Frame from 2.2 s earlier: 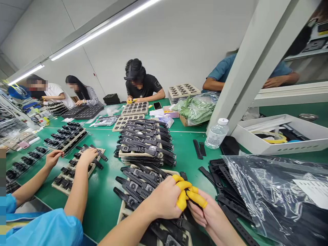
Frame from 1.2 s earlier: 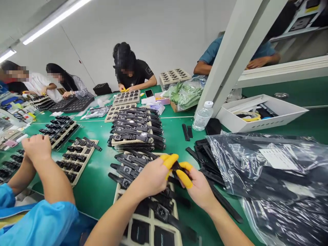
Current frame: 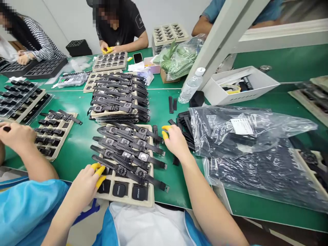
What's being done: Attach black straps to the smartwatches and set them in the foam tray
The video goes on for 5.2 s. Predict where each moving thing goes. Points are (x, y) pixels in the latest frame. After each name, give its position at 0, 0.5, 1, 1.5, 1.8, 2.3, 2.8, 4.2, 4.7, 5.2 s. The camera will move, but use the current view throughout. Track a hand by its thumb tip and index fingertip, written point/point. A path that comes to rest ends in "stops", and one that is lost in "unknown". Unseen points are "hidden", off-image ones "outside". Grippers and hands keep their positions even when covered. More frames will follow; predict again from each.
black smartwatch: (104, 169) (105, 165) (133, 132) (155, 128) (157, 131) (158, 130) (158, 132) (128, 115) (156, 133) (157, 132)
black watch strap: hidden (159, 128) (170, 124) (160, 142) (162, 145) (165, 143) (165, 143) (145, 129) hidden hidden
black watch strap: hidden hidden hidden hidden hidden hidden hidden (171, 150) (162, 144) (164, 142)
left hand: (97, 177)/(102, 174) (98, 171)/(102, 169) (136, 134)/(138, 129) (150, 133)/(160, 125) (151, 134)/(164, 126) (154, 134)/(164, 126) (156, 137)/(162, 131) (135, 110)/(127, 112) (150, 137)/(163, 128) (152, 136)/(163, 128)
right hand: (165, 133)/(160, 130) (161, 134)/(160, 132) (174, 123)/(170, 123) (159, 134)/(157, 140) (159, 135)/(159, 141) (162, 131)/(162, 139) (162, 130)/(164, 141) (160, 133)/(160, 142) (156, 136)/(157, 142) (158, 134)/(160, 139)

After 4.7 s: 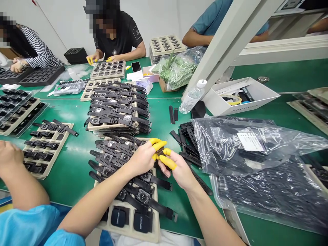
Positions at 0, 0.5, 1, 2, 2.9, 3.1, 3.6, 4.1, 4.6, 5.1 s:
black smartwatch: (158, 150) (160, 149) (161, 152) (162, 147) (105, 194) (104, 192) (103, 191) (103, 191) (103, 191) hidden
black smartwatch: (142, 221) (142, 221) (142, 221) (142, 221) (142, 221) (142, 221) (142, 221) (142, 217) (153, 211) (157, 143)
black watch strap: hidden hidden hidden (149, 150) (125, 197) (124, 198) (121, 201) (121, 201) hidden hidden
black watch strap: (166, 163) (168, 161) (169, 162) (169, 153) (91, 189) (92, 187) (90, 184) (88, 182) stops
black watch strap: hidden hidden hidden hidden hidden hidden (190, 149) (181, 151) (179, 151) (171, 156)
left hand: (152, 154)/(167, 144) (154, 153)/(167, 144) (158, 157)/(167, 149) (154, 149)/(164, 135) (89, 190)/(97, 192) (93, 189)/(93, 191) (97, 189)/(97, 190) (143, 235)/(139, 234) (152, 214)/(149, 214) (154, 148)/(160, 141)
right hand: (160, 155)/(160, 160) (163, 153)/(164, 157) (161, 152)/(164, 157) (162, 154)/(163, 153) (187, 157)/(184, 152) (186, 157)/(184, 153) (185, 147)/(187, 145) (172, 148)/(178, 146) (172, 149)/(175, 147) (168, 149)/(167, 148)

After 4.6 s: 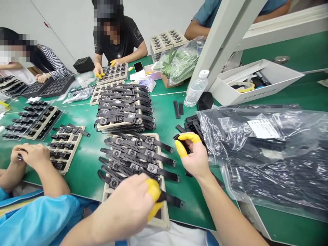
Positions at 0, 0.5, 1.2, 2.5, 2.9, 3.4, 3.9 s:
black smartwatch: (158, 197) (161, 137) (165, 144) (167, 147) (166, 145) (134, 127) (162, 141)
black watch strap: (183, 143) (174, 148) (171, 155) (173, 155) (172, 153) (153, 140) hidden
black watch strap: hidden hidden hidden hidden hidden (178, 162) (169, 155)
left hand: (157, 200)/(155, 200) (159, 142)/(164, 135) (159, 146)/(171, 139) (166, 153)/(168, 146) (166, 150)/(169, 142) (141, 125)/(139, 125) (160, 145)/(169, 137)
right hand: (176, 142)/(179, 139) (171, 141)/(172, 141) (166, 146)/(166, 151) (166, 147)/(172, 155) (167, 146)/(169, 152) (166, 149)/(174, 161) (164, 148)/(167, 153)

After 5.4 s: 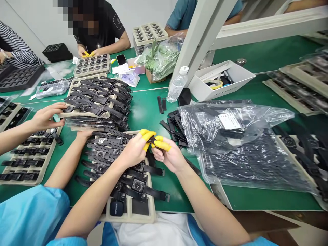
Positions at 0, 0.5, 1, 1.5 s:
black smartwatch: (151, 139) (153, 141) (152, 141) (146, 132)
black watch strap: (159, 147) (161, 148) (159, 149) (160, 138)
left hand: (146, 143)/(156, 135) (151, 145)/(158, 135) (153, 146)/(157, 135) (138, 139)/(146, 126)

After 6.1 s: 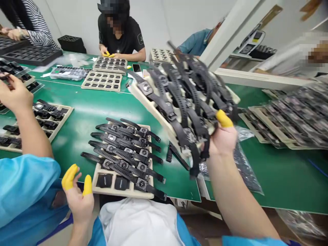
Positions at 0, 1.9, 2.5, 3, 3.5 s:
beige foam tray of strapped watches: (182, 103) (139, 104) (126, 99) (124, 105) (126, 110)
left hand: (90, 176)/(79, 166) (86, 157)/(85, 152) (56, 151)/(54, 151) outside/(27, 96) outside/(16, 94)
right hand: (216, 111)/(202, 107) (143, 107)/(143, 105) (137, 98)/(141, 95) (136, 98)/(134, 94) (137, 102)/(134, 99)

